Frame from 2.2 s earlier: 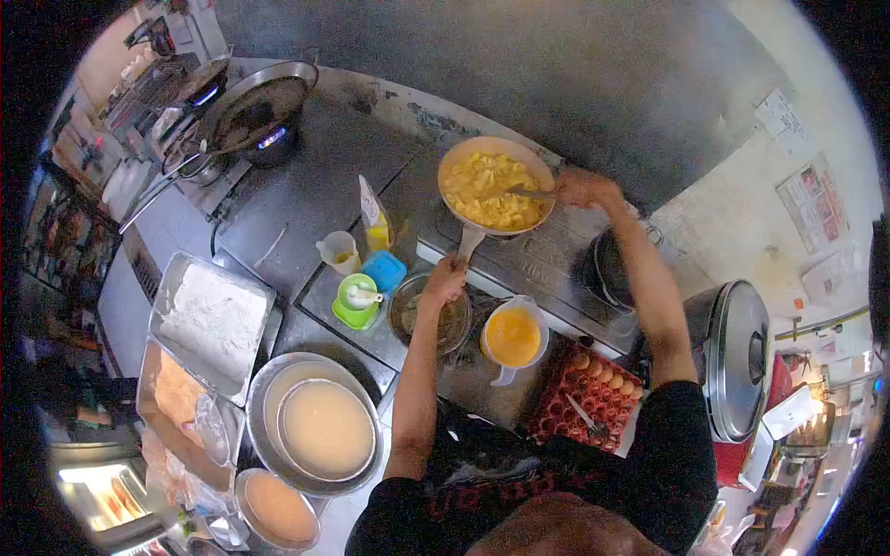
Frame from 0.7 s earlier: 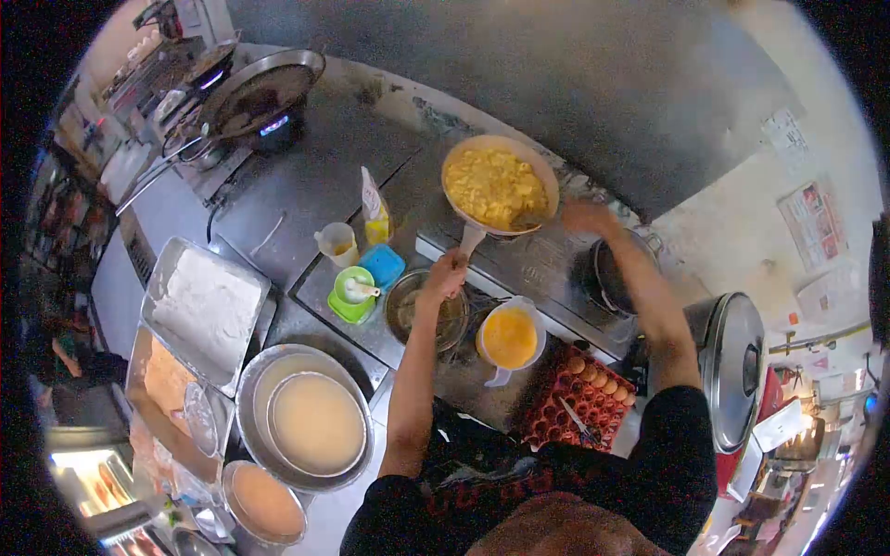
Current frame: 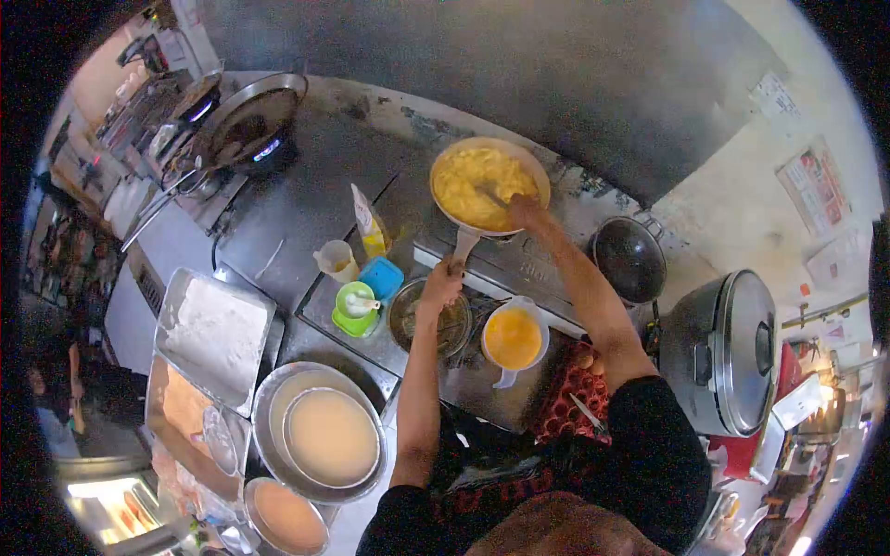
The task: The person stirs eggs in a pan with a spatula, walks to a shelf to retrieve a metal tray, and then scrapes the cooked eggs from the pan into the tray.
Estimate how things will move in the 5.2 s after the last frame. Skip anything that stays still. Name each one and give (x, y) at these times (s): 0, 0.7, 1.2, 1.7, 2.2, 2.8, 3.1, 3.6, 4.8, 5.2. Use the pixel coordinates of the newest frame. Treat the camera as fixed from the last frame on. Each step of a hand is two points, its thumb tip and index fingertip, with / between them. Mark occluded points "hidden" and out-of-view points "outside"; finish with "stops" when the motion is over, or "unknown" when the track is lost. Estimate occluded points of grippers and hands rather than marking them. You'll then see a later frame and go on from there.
grey spatula: (503, 204) (509, 222) (518, 182) (538, 199) (545, 187) (495, 142) (508, 157) (521, 151) (542, 156) (523, 158)
right hand: (508, 209)/(507, 203) (520, 221)/(529, 229) (518, 196)/(522, 205) (561, 193)/(565, 198) (552, 192)/(553, 185) (509, 144)/(497, 138) (543, 149)/(535, 144) (542, 158)/(544, 151) (548, 140)/(547, 133) (526, 139)/(524, 134)

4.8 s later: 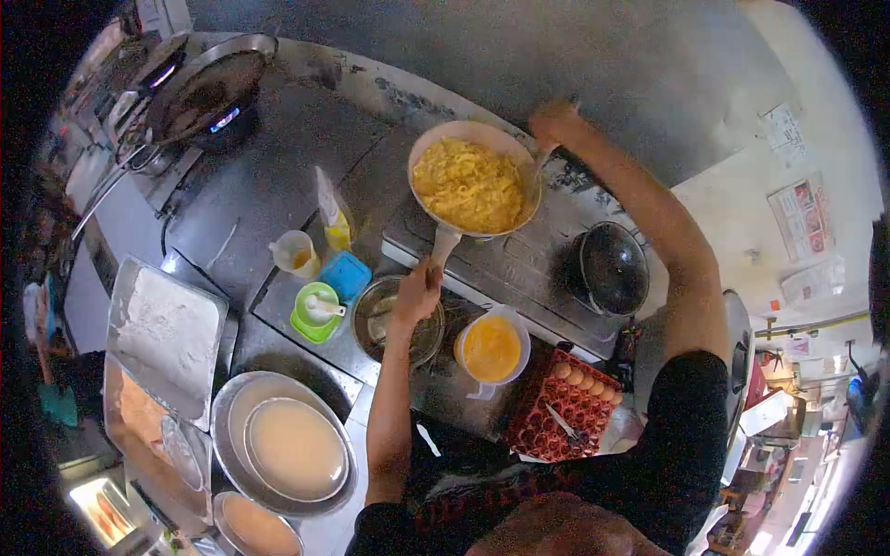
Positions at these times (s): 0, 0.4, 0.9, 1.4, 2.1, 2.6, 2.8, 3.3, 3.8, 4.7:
grey spatula: (542, 153) (522, 152) (529, 150) (530, 143) (533, 139) (537, 149) (529, 165) (525, 189) (521, 174) (528, 171)
right hand: (552, 136)/(551, 128) (529, 132)/(526, 125) (534, 124)/(532, 120) (544, 135)/(548, 128) (545, 124)/(543, 112) (553, 133)/(556, 125) (549, 135)/(558, 129) (559, 162)/(567, 164) (554, 164)/(556, 169) (562, 183)/(565, 185)

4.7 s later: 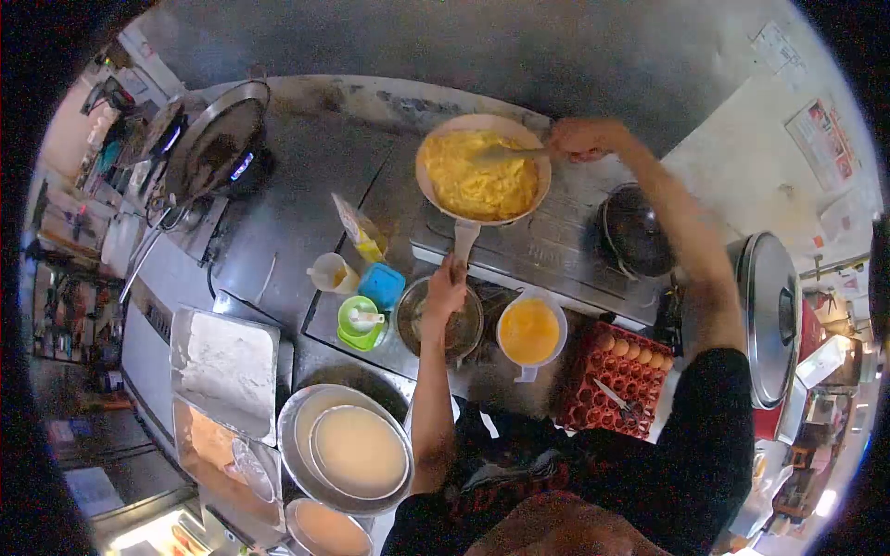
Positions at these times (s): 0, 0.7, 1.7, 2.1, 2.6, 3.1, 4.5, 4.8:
grey spatula: (523, 153) (495, 173) (495, 198) (502, 171) (545, 196) (517, 147) (511, 193) (536, 194)
left hand: (465, 269)/(454, 251) (463, 264)/(461, 267) stops
right hand: (559, 157)/(563, 159) (511, 191)/(502, 180) (504, 208)/(500, 190) (499, 182)/(502, 167) (562, 199)/(566, 199) (527, 157)/(529, 147) (524, 200)/(523, 192) (539, 203)/(539, 193)

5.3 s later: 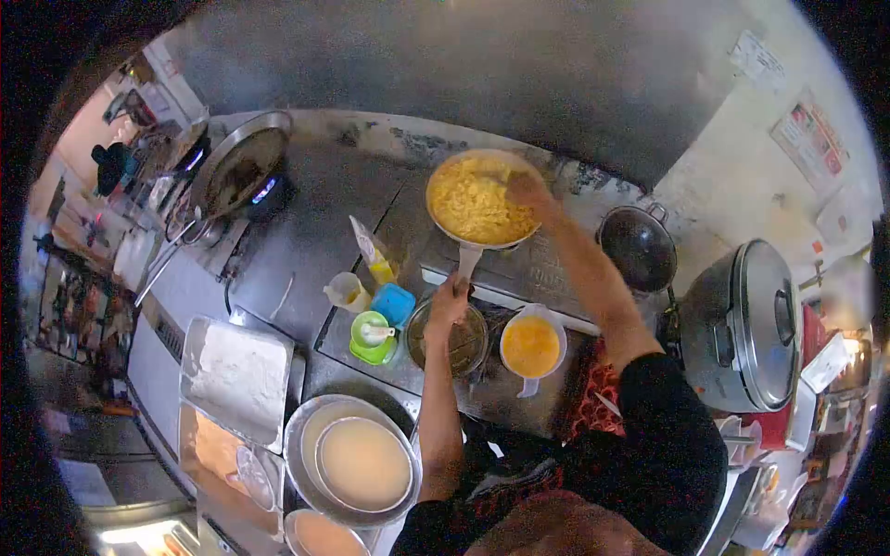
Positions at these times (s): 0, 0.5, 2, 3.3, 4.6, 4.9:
grey spatula: (505, 182) (544, 210) (547, 180) (540, 191) (507, 193) (524, 199)
right hand: (520, 186)/(516, 174) (552, 203)/(560, 197) (565, 171)/(571, 163) (560, 186)/(559, 185) (514, 202)/(513, 194) (541, 198)/(545, 195)

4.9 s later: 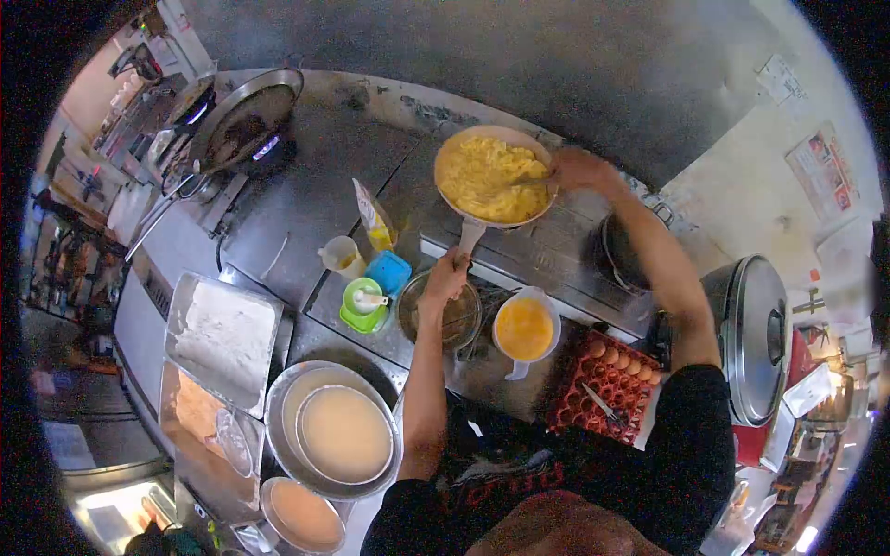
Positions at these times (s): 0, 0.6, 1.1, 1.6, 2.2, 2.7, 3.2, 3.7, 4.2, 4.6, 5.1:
grey spatula: (535, 181) (497, 192) (505, 195) (534, 212) (493, 181) (528, 170) (524, 179) (513, 177) (537, 210) (512, 183) (531, 180)
right hand: (553, 181)/(557, 179) (503, 200)/(512, 205) (504, 204)/(497, 190) (549, 215)/(544, 210) (504, 191)/(504, 186) (526, 171)/(523, 164) (523, 188)/(518, 181) (515, 189)/(510, 180) (557, 206)/(561, 207) (523, 200)/(523, 196) (557, 186)/(564, 180)

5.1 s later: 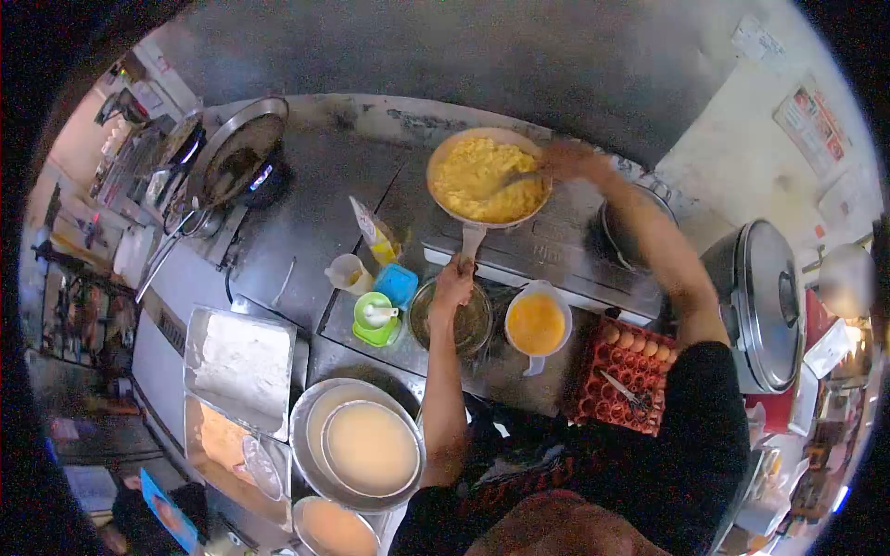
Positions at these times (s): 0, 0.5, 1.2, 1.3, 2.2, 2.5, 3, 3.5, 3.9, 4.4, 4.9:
grey spatula: (523, 175) (513, 207) (524, 183) (547, 164) (516, 171) (497, 181) (524, 203) (490, 165) (523, 174) (530, 178) (491, 203)
right hand: (548, 178)/(555, 171) (533, 206)/(526, 197) (540, 179)/(546, 173) (559, 160)/(566, 155) (522, 180)/(518, 181) (513, 193)/(513, 185) (529, 211)/(520, 200) (506, 170)/(503, 165) (537, 178)/(555, 181) (563, 176)/(567, 178) (493, 201)/(491, 197)

